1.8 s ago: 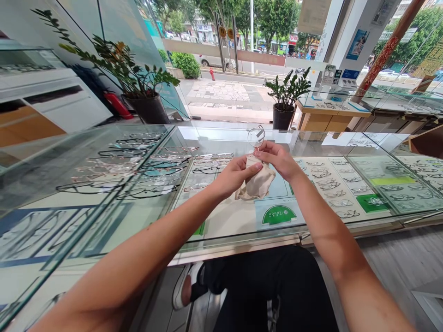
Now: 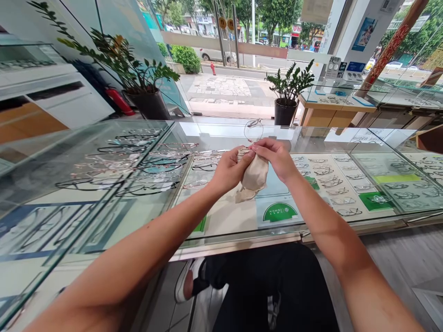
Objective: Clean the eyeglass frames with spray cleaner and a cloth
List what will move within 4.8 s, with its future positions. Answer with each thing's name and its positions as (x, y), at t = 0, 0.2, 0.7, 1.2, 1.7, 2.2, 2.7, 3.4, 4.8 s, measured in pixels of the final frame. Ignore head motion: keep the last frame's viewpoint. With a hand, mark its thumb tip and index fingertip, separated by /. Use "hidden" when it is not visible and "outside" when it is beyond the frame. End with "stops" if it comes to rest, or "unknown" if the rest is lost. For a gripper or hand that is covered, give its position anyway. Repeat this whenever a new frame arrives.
thin metal-framed eyeglasses: (253, 142) (255, 142) (254, 143) (259, 136) (262, 153) (263, 152) (257, 151) (259, 155) (258, 161)
beige cleaning cloth: (254, 173) (255, 174) (256, 174) (257, 169) (253, 164) (254, 165) (252, 165) (250, 168) (249, 172)
left hand: (258, 151)/(253, 157) (257, 149)/(255, 161) (259, 152)/(254, 162) (252, 142)/(246, 161) (239, 131)/(242, 152) (254, 146)/(252, 145) (257, 150)/(253, 151) (259, 161)/(254, 148) (248, 151)/(246, 153)
right hand: (250, 145)/(253, 148) (255, 143)/(257, 146) (253, 146)/(257, 150) (268, 140)/(272, 144) (262, 152)/(268, 156) (262, 153)/(270, 157) (255, 160)/(258, 162) (256, 155)/(260, 160) (257, 159)/(262, 161)

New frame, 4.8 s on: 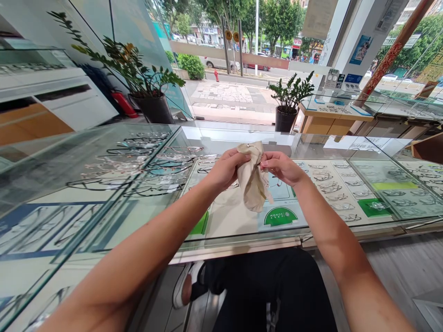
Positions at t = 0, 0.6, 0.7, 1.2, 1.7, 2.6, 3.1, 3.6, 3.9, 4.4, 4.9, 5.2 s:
thin metal-framed eyeglasses: (260, 166) (260, 169) (260, 169) (259, 172) (257, 176) (259, 175) (258, 175) (255, 167) stops
beige cleaning cloth: (252, 176) (252, 176) (252, 176) (251, 178) (249, 181) (251, 179) (248, 182) stops
left hand: (251, 156)/(249, 158) (257, 156)/(254, 157) (256, 153)/(254, 158) (252, 153)/(252, 158) (251, 158)/(250, 162) (251, 155)/(255, 161) (249, 165)/(253, 162) (253, 174)/(255, 167) (253, 175)/(255, 170) stops
right hand: (260, 164)/(264, 166) (259, 166)/(261, 168) (258, 167)/(261, 169) (254, 169)/(257, 172) (249, 173)/(255, 175) (253, 173)/(254, 173) (253, 175)/(252, 174) (254, 177)/(255, 177) (255, 179)/(258, 180) stops

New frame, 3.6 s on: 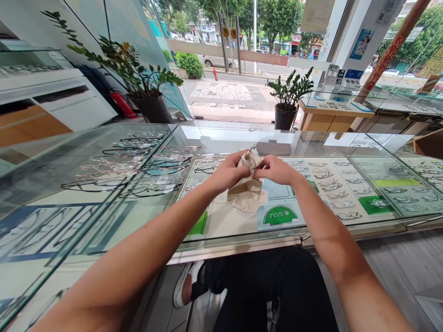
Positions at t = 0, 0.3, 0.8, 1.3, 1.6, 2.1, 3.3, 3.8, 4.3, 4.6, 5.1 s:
thin metal-framed eyeglasses: (253, 166) (254, 166) (254, 167) (254, 167) (254, 167) (255, 169) (255, 161) (254, 166) (261, 148) (270, 141) (264, 143)
beige cleaning cloth: (246, 183) (246, 183) (247, 184) (246, 184) (246, 184) (246, 184) (246, 172) (245, 172) (247, 165) (249, 166) (256, 161)
left hand: (251, 173)/(253, 166) (251, 174)/(253, 169) (251, 175)/(254, 169) (251, 175)/(255, 169) (251, 175)/(254, 170) (251, 173)/(256, 169) (255, 152)/(253, 150) (244, 140)/(245, 157) (234, 132)/(245, 143) (235, 134)/(246, 145) (253, 151)/(259, 157)
right hand: (252, 176)/(254, 176) (254, 178)/(257, 178) (254, 179)/(254, 180) (254, 179)/(255, 179) (255, 180)/(256, 180) (256, 178)/(256, 178) (252, 160)/(255, 163) (248, 165)/(250, 167) (264, 146)/(265, 151) (271, 139)/(271, 145) (263, 144)/(265, 152)

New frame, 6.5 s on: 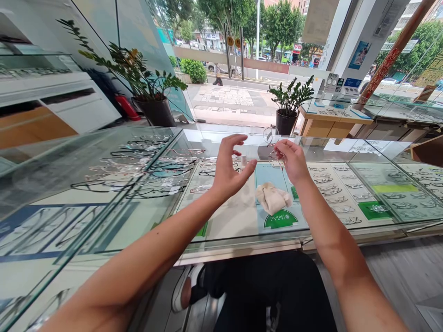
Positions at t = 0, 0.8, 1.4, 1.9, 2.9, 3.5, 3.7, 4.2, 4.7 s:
thin metal-framed eyeglasses: (273, 148) (265, 161) (263, 162) (258, 153) (260, 150) (260, 153) (259, 136) (259, 66) (261, 60)
beige cleaning cloth: (273, 197) (273, 197) (273, 197) (276, 201) (265, 173) stops
left hand: (256, 160)/(248, 138) (264, 165)/(256, 141) (261, 159)/(251, 141) (252, 150)/(242, 132) (251, 149)/(238, 132) (252, 152)/(235, 137) (250, 136)/(231, 118) (247, 80)/(196, 18) (249, 87)/(201, 18)
right hand: (275, 141)/(276, 148) (268, 158)/(274, 165) (253, 178)/(272, 181) (262, 195)/(278, 193) (276, 150)/(270, 155) (286, 143)/(272, 154) (290, 130)/(279, 150) (284, 99)/(305, 47) (287, 90)/(298, 46)

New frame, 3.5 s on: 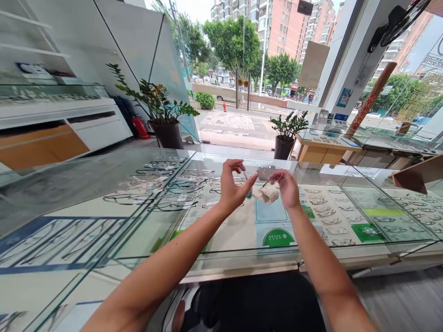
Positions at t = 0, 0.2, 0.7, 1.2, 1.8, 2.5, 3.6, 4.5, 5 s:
thin metal-framed eyeglasses: (262, 176) (262, 163) (267, 124) (268, 121) (271, 123) (273, 127) (275, 127) stops
left hand: (255, 175)/(243, 163) (254, 162)/(241, 148) (259, 131)/(234, 102) (260, 134)/(236, 100) (260, 134)/(251, 105) (263, 137)/(257, 112) (265, 138)/(254, 113) (269, 140)/(256, 115) (275, 142)/(257, 115)
right hand: (284, 168)/(272, 177) (287, 159)/(278, 174) (283, 143)/(295, 117) (285, 137)/(291, 115) (290, 140)/(291, 120) (290, 141)/(291, 122) (292, 140)/(294, 118) stops

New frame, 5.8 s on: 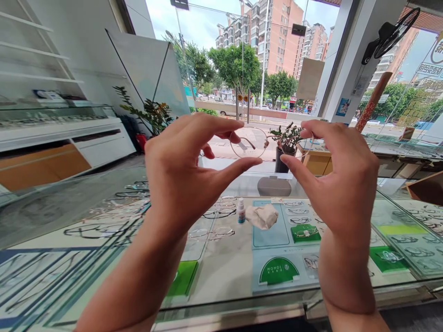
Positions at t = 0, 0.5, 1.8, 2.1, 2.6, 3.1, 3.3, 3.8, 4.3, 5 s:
thin metal-framed eyeglasses: (269, 143) (272, 146) (273, 134) (272, 133) (266, 136) (264, 137) (264, 135) stops
left hand: (267, 160)/(243, 129) (267, 163)/(248, 131) (266, 156)/(244, 114) (266, 153)/(242, 112) (258, 153)/(239, 110) (257, 148)/(231, 119) (259, 149)/(231, 118) (262, 148)/(231, 119) (254, 144)/(232, 116) (257, 146)/(236, 118)
right hand: (289, 151)/(292, 128) (285, 148)/(291, 126) (285, 141)/(300, 120) (284, 141)/(300, 122) (271, 142)/(284, 128) (270, 140)/(286, 126) (273, 141)/(285, 124) (274, 141)/(289, 124) (280, 144)/(289, 121) (280, 143)/(281, 131)

